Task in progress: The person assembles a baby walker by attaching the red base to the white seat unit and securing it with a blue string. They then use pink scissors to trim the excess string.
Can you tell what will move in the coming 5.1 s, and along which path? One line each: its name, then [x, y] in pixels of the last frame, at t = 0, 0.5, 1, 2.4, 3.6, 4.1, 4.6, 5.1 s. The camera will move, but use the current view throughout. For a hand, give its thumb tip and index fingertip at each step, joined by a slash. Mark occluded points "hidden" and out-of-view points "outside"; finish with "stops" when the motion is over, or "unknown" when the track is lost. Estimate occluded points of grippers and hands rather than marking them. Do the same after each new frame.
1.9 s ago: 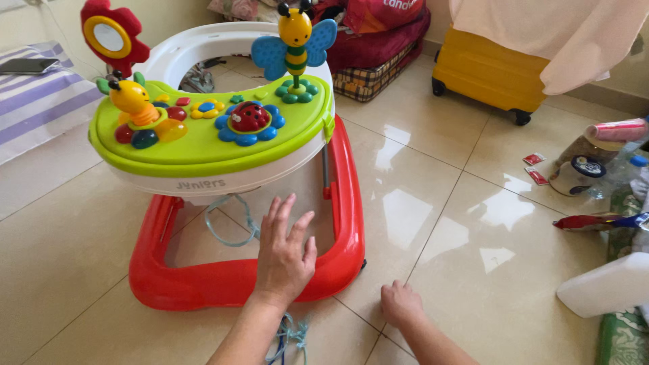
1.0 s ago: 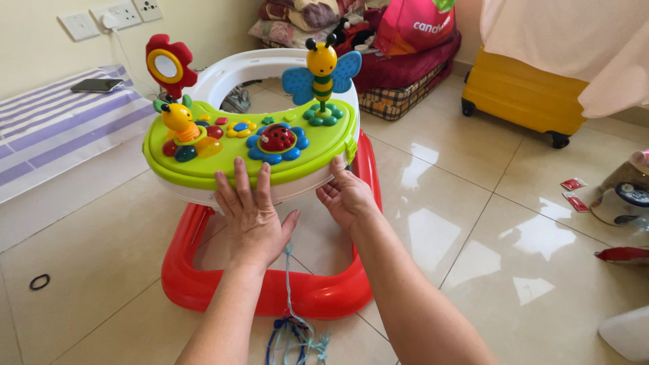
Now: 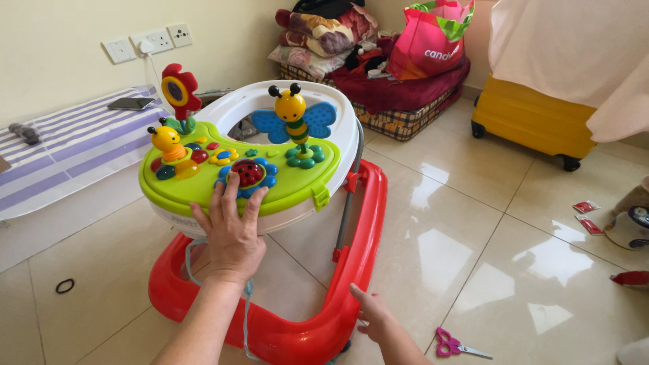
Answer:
red and white baby walker with green toy tray: [266, 213] [253, 183] [255, 176] [205, 156] [255, 177] stops
left hand: [249, 227]/[264, 187] [210, 183]/[209, 136] [167, 167]/[138, 121] [131, 194]/[58, 145] [210, 274]/[150, 254] [206, 274]/[148, 255] stops
right hand: [351, 283]/[364, 293] [355, 254]/[357, 260] [362, 230]/[364, 230] [318, 150]/[333, 138] [315, 207]/[334, 179] [232, 261]/[249, 225] [211, 258]/[235, 222] [214, 254]/[236, 223]

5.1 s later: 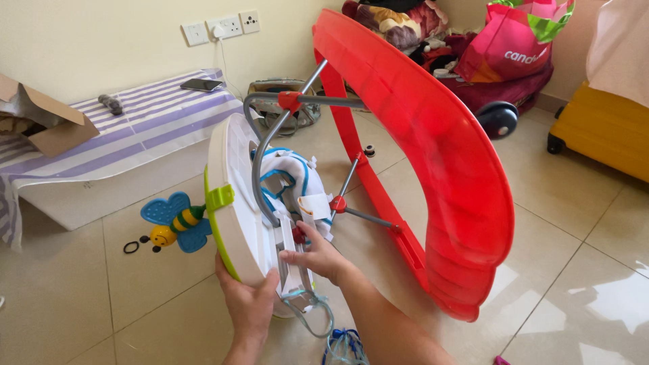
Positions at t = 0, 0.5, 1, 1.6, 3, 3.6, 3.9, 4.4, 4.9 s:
left hand: [273, 272]/[223, 248] [278, 276]/[226, 245] [268, 274]/[223, 232] [256, 279]/[209, 242] [256, 272]/[215, 235] [258, 281]/[213, 246] [261, 271]/[217, 237] [271, 264]/[229, 234] [269, 286]/[245, 257]
right hand: [281, 256]/[299, 225] [281, 258]/[295, 232] [298, 244]/[295, 228] [295, 231]/[274, 253] [275, 236]/[291, 238] [290, 225]/[292, 244] [287, 237]/[300, 246] [286, 259]/[300, 250] [290, 271]/[315, 256]

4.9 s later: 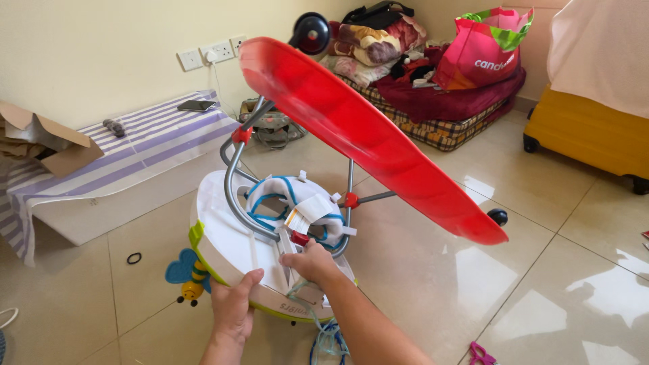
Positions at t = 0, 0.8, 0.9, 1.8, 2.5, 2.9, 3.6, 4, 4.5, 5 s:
red and white baby walker with green toy tray: [309, 177] [295, 198] [292, 201] [285, 196] [296, 202] [317, 213] [309, 209] [308, 214] [311, 220] [315, 211]
left hand: [260, 271]/[238, 248] [261, 280]/[222, 275] [256, 269]/[210, 253] [276, 293]/[253, 300] [285, 306]/[268, 305] [305, 310]/[305, 307] [310, 255]/[315, 264] [315, 243]/[314, 261] [317, 242]/[315, 253] [318, 237]/[312, 253]
right hand: [281, 260]/[305, 248] [301, 317]/[318, 273] [296, 317]/[314, 272] [299, 258]/[305, 253] [302, 235]/[302, 250] [325, 241]/[330, 257] [324, 239]/[331, 258] [323, 239]/[326, 256] [322, 238]/[328, 251] [323, 233]/[325, 251]

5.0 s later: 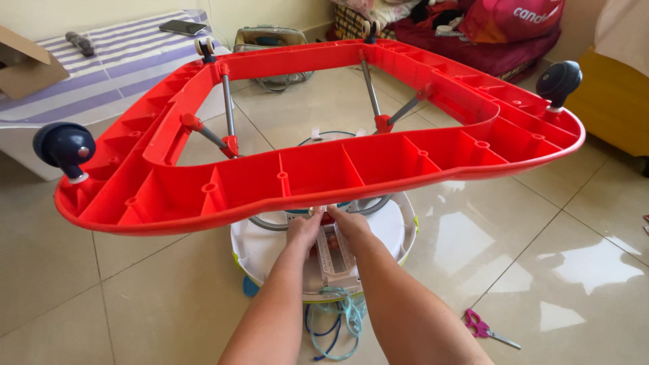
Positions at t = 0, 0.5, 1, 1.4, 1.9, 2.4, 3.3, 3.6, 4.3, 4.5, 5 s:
red and white baby walker with green toy tray: [319, 177] [312, 180] [314, 176] [313, 176] [325, 179] [317, 175] [314, 169] [319, 165] [319, 164] [317, 166] [316, 159]
left hand: [321, 208]/[311, 223] [318, 210]/[314, 210] [319, 203]/[306, 219] [306, 200]/[314, 217] [309, 201]/[317, 214] [312, 207]/[321, 219] [334, 220]/[321, 207] [332, 220]/[321, 203] [332, 211]/[325, 204] [333, 214]/[324, 202] [318, 210]/[323, 203]
right hand: [328, 204]/[327, 223] [319, 202]/[321, 210] [324, 201]/[323, 217] [317, 216]/[327, 206] [319, 204]/[327, 197] [336, 301]/[346, 243] [333, 303]/[344, 254] [334, 291]/[348, 246] [333, 295]/[346, 249] [333, 297]/[346, 250] [330, 286]/[343, 235]

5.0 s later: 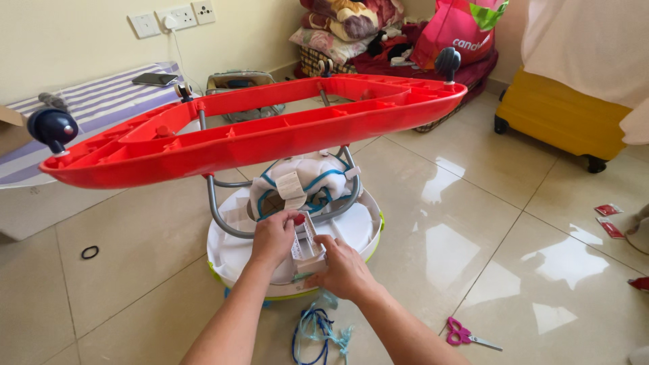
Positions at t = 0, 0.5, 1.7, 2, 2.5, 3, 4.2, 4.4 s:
left hand: [292, 219]/[297, 211] [305, 220]/[300, 214] [260, 213]/[264, 193] [250, 176]/[268, 161] [253, 179]/[273, 171] [242, 183]/[280, 171] [221, 219]/[259, 196] [216, 227]/[253, 199]
right hand: [309, 286]/[316, 238] [308, 288]/[314, 242] [319, 290]/[326, 238] [313, 271]/[324, 230] [298, 225]/[305, 213] [296, 215]/[301, 213] [288, 196]/[296, 192] [290, 198]/[299, 194]

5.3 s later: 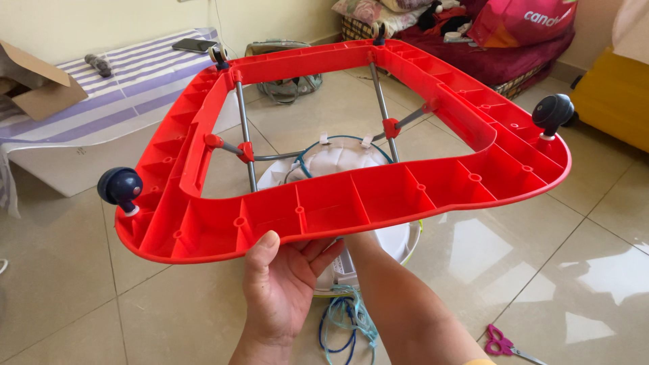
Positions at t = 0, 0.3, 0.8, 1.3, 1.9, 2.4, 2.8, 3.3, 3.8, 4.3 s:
red and white baby walker with green toy tray: [335, 177] [336, 175] [340, 171] [339, 168] [336, 165] [336, 156] [332, 150] [339, 153] [327, 174] [317, 181]
left hand: [267, 233]/[304, 203] [269, 234]/[308, 203] [276, 211]/[312, 187] [285, 198]/[316, 178] [288, 184]/[314, 165] [279, 168]/[303, 150] [271, 166]/[296, 146] [273, 174]/[306, 156] [249, 222]/[271, 193] [259, 240]/[272, 217]
right hand: [314, 196]/[329, 197] [316, 197]/[331, 200] [318, 199]/[333, 208] [333, 211]/[339, 224] [330, 197]/[357, 198] [328, 191]/[343, 192] [327, 197]/[336, 211] [333, 198]/[339, 215] [336, 226]/[340, 224] [346, 165]/[362, 171]

